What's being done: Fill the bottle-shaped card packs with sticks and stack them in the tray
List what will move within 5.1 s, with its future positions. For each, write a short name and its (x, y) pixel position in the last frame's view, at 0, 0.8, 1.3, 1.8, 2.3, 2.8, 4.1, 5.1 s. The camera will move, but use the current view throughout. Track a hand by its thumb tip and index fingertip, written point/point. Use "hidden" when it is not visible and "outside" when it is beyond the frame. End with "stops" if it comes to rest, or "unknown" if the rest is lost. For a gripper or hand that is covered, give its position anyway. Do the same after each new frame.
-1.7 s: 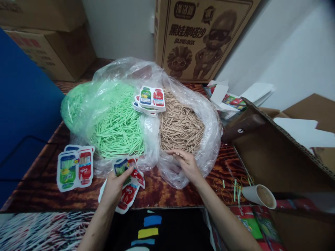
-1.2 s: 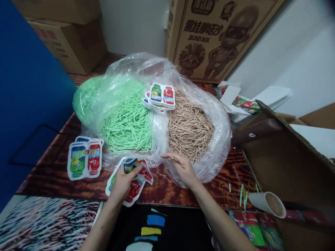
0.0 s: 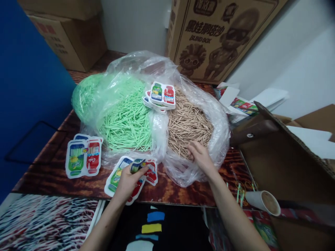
green and red bottle-shaped card pack: (144, 168) (149, 170) (152, 170) (153, 172) (147, 168) (144, 166) (80, 155) (81, 156)
small bunch of brown sticks: (191, 149) (192, 147) (192, 145) (163, 159) (160, 161) hidden hidden hidden
left hand: (148, 168)/(147, 169) (152, 170)/(152, 171) (154, 171)/(152, 172) (154, 172)/(154, 172) (152, 169)/(152, 166) (147, 164)/(150, 161) (81, 153)/(69, 147) (126, 139)/(128, 134)
right hand: (188, 145)/(189, 149) (189, 148)/(183, 149) (188, 142)/(187, 144) (166, 146)/(164, 150) (157, 166)/(153, 157) (160, 164)/(155, 159) (141, 142)/(139, 141) (135, 125)/(138, 130)

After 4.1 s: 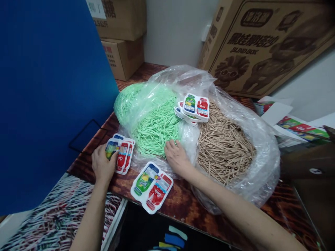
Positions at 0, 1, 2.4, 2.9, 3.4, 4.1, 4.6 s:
small bunch of green sticks: hidden (172, 143) (185, 189) (184, 187) stops
left hand: (116, 151)/(108, 144) (158, 147)/(160, 142) (152, 169)/(152, 168) (157, 166)/(162, 166) (160, 161)/(159, 165) (159, 152)/(159, 156) (149, 177)/(144, 171)
right hand: (169, 151)/(166, 150) (168, 135)/(170, 139) (181, 187)/(177, 190) (180, 187)/(177, 190) stops

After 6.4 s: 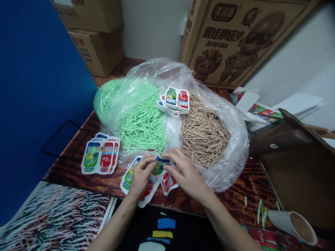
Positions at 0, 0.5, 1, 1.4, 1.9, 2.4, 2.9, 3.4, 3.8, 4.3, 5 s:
green and red bottle-shaped card pack: (163, 173) (165, 171) (166, 171) (167, 189) (171, 177) (169, 173) (164, 170) (162, 170) (162, 170) (159, 169) (169, 160)
small bunch of brown sticks: hidden hidden hidden hidden hidden hidden hidden hidden hidden (204, 149) (201, 170)
left hand: (156, 163)/(157, 162) (155, 165)/(154, 166) (156, 167)/(156, 167) (164, 193)/(163, 186) (175, 182)/(174, 179) (171, 174)/(170, 174) (167, 172)/(165, 172) (165, 172)/(163, 173) (164, 172)/(163, 172) (162, 171)/(160, 169) (174, 160)/(174, 157)
right hand: (166, 165)/(160, 156) (171, 169)/(163, 159) (172, 169)/(168, 166) (172, 179)/(167, 173) (174, 171)/(180, 182) (193, 157)/(198, 157) (199, 156)/(197, 148) (201, 158)/(199, 153) (200, 153)/(198, 154) (200, 145)/(201, 150) (196, 161)/(195, 162)

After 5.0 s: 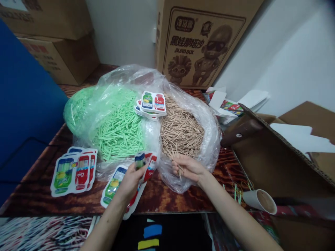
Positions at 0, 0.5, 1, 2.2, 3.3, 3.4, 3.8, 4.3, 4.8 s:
green and red bottle-shaped card pack: (146, 164) (158, 166) (125, 165) (123, 171) (138, 173) (140, 175) (148, 176) (150, 177) (144, 173)
small bunch of brown sticks: (178, 168) (169, 196) (161, 176) (156, 175) (162, 165) (163, 164) (160, 152) (160, 157) hidden
left hand: (151, 163)/(152, 161) (161, 171)/(160, 171) (132, 169)/(134, 163) (127, 172)/(125, 169) (140, 173)/(140, 174) (142, 174)/(142, 174) (149, 175)/(148, 178) (150, 175)/(150, 176) (142, 171)/(144, 170)
right hand: (173, 160)/(173, 161) (160, 187)/(157, 190) (153, 178)/(153, 178) (149, 176)/(145, 178) (156, 165)/(152, 167) (157, 164)/(153, 166) (161, 141)/(160, 145) (155, 152)/(154, 155) (150, 168)/(146, 168)

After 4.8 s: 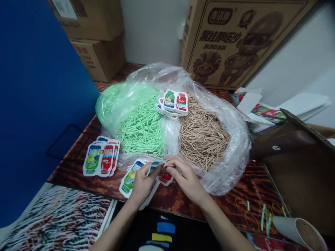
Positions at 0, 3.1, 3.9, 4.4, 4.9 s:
green and red bottle-shaped card pack: (161, 170) (99, 159) stops
left hand: (160, 169)/(161, 168) (133, 166)/(136, 168) (136, 174)/(135, 165) (135, 173)/(135, 166) (153, 170)/(157, 158)
right hand: (170, 167)/(166, 167) (157, 152)/(154, 148) (160, 154)/(160, 152) (162, 153)/(162, 153) (160, 151)/(163, 150)

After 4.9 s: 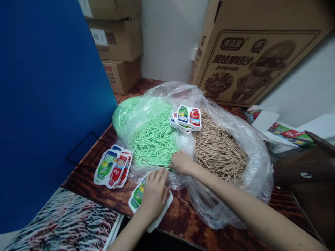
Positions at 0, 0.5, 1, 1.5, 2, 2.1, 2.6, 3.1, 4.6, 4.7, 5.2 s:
green and red bottle-shaped card pack: (147, 199) (147, 199) (147, 199) (147, 199) (147, 199) (147, 199) (151, 200) (147, 194) (179, 195) (179, 198) (181, 207)
small bunch of green sticks: hidden hidden (177, 139) (173, 197) (181, 196) (181, 197) (183, 193) (183, 186) hidden hidden hidden
left hand: (165, 186)/(169, 173) (167, 190)/(172, 181) (167, 190)/(173, 182) (171, 172)/(175, 170) (149, 185)/(151, 181) (147, 187)/(148, 182) (146, 184)/(143, 184) (142, 181)/(143, 180) (170, 180)/(174, 176) (172, 181)/(175, 178) (177, 213)/(177, 208)
right hand: (171, 165)/(173, 164) (171, 163)/(169, 163) (170, 137)/(172, 142) (165, 194)/(167, 194) (176, 196)/(173, 201) (177, 196)/(174, 200) (178, 193)/(172, 195) (178, 185)/(172, 188) (183, 186)/(178, 175) (183, 187)/(177, 181) (186, 191)/(191, 202)

